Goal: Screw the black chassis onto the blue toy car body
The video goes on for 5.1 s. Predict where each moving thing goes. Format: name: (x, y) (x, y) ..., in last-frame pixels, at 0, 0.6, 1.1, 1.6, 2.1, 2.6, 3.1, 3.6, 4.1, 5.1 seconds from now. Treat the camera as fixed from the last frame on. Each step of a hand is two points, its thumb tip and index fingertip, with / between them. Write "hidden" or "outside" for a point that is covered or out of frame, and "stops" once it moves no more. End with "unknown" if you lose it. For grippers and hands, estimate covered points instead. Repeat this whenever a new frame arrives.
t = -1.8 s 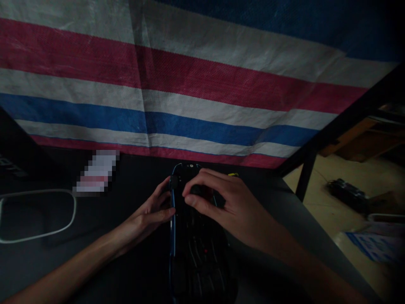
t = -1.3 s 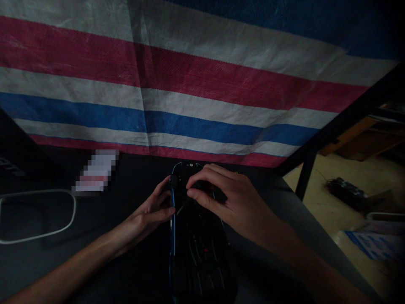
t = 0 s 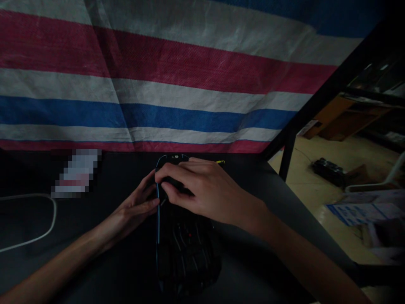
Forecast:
right hand: (165, 188)/(160, 185) (163, 191)/(158, 184) (158, 200)/(157, 193) (163, 193)/(159, 190) (166, 194)/(160, 188) (163, 193)/(153, 184) (164, 193)/(153, 188) (155, 195)/(143, 187) (156, 190)/(151, 184) (161, 193)/(146, 180)

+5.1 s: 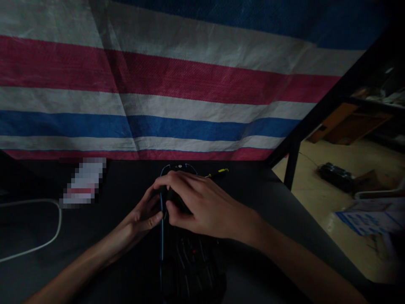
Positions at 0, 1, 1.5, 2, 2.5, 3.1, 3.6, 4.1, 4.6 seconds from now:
black-handled screwdriver: (174, 199) (174, 206) (175, 205) (174, 208) (178, 205) (174, 214) (176, 206) (174, 212) (177, 200)
left hand: (161, 212)/(159, 182) (162, 214)/(163, 183) (162, 212)/(160, 183) (161, 210)/(162, 182) (164, 214)/(167, 187) (164, 213)/(168, 194) (163, 213)/(168, 190) (162, 214)/(164, 184) (163, 212)/(168, 188)
right hand: (167, 207)/(152, 194) (164, 212)/(159, 203) (165, 207)/(157, 199) (162, 207)/(154, 202) (165, 207)/(157, 202) (162, 213)/(150, 203) (164, 208)/(152, 202) (160, 206)/(153, 203) (163, 197)/(157, 193)

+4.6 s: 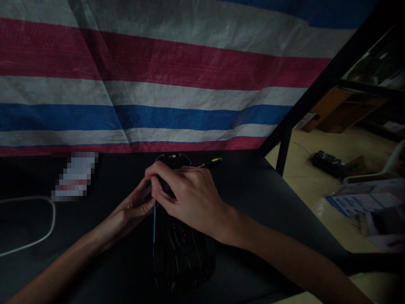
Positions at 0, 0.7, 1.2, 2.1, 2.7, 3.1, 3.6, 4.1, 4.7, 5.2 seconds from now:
black-handled screwdriver: (165, 187) (157, 190) (179, 167) (215, 212) stops
blue toy car with black chassis: (181, 224) (178, 226) (177, 222) (175, 218) (179, 221) stops
left hand: (154, 202)/(160, 179) (153, 202)/(157, 173) (152, 200)/(154, 172) (153, 168)/(158, 164) (150, 182)/(154, 172) (153, 185)/(158, 183) (151, 184)/(159, 181) (155, 186)/(160, 183) (154, 187)/(158, 185) (152, 187)/(158, 184)
right hand: (151, 186)/(145, 183) (142, 190)/(146, 185) (174, 153)/(176, 164) (200, 171)/(196, 173) (199, 173)/(195, 176) (199, 175)/(194, 177) stops

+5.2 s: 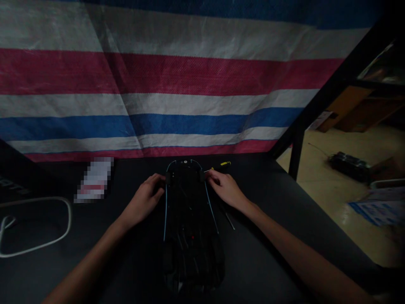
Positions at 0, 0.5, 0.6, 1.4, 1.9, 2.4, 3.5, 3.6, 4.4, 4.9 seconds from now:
left hand: (163, 189)/(169, 186) (163, 189)/(168, 187) (163, 188)/(168, 187) (164, 188)/(168, 187) (163, 189)/(169, 186) (164, 189)/(169, 186) (165, 185)/(168, 188) (166, 185)/(168, 188) (161, 182)/(167, 185) (159, 181)/(166, 184)
right hand: (209, 180)/(203, 181) (209, 179)/(203, 181) (209, 180)/(203, 181) (209, 180)/(203, 181) (209, 180)/(203, 181) (209, 180)/(204, 181) (209, 186)/(208, 185) (209, 186)/(207, 185) (209, 192)/(209, 185) (214, 197)/(211, 192)

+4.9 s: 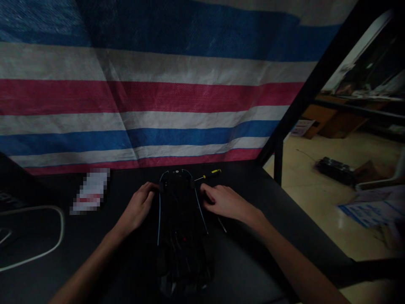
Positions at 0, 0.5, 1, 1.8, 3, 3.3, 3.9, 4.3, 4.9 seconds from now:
black-handled screwdriver: (217, 218) (211, 173) (207, 180) (203, 183) (205, 186) (206, 187) (209, 191) (204, 192) (206, 185)
left hand: (155, 190)/(161, 193) (155, 189)/(160, 189) (165, 195)/(161, 179) stops
right hand: (206, 204)/(203, 199) (205, 178)/(207, 180) (200, 185)/(203, 187) (193, 183)/(199, 183) (202, 193)/(196, 188) (205, 193)/(196, 188) (215, 193)/(215, 202) (207, 195)/(200, 197) (205, 193)/(198, 188)

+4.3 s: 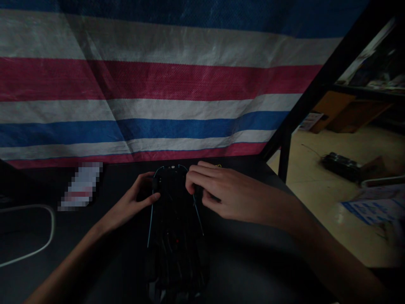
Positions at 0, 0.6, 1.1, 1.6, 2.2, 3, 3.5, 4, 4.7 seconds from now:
black-handled screwdriver: (199, 193) (201, 184) (202, 190) (197, 187) (201, 188) (200, 186) (205, 188) (200, 198) (200, 189)
left hand: (158, 193)/(158, 177) (158, 193)/(158, 176) (158, 193)/(158, 176) (159, 193)/(159, 177) (159, 193)/(158, 177) (159, 193)/(159, 177) (159, 193)/(154, 169) (193, 221)/(190, 211) (194, 218)/(194, 208)
right hand: (203, 195)/(194, 198) (201, 193)/(192, 187) (197, 195)/(185, 193) (193, 194)/(187, 188) (200, 194)/(190, 187) (192, 183)/(192, 177) (204, 195)/(194, 194) (197, 200)/(185, 204) (195, 195)/(190, 190)

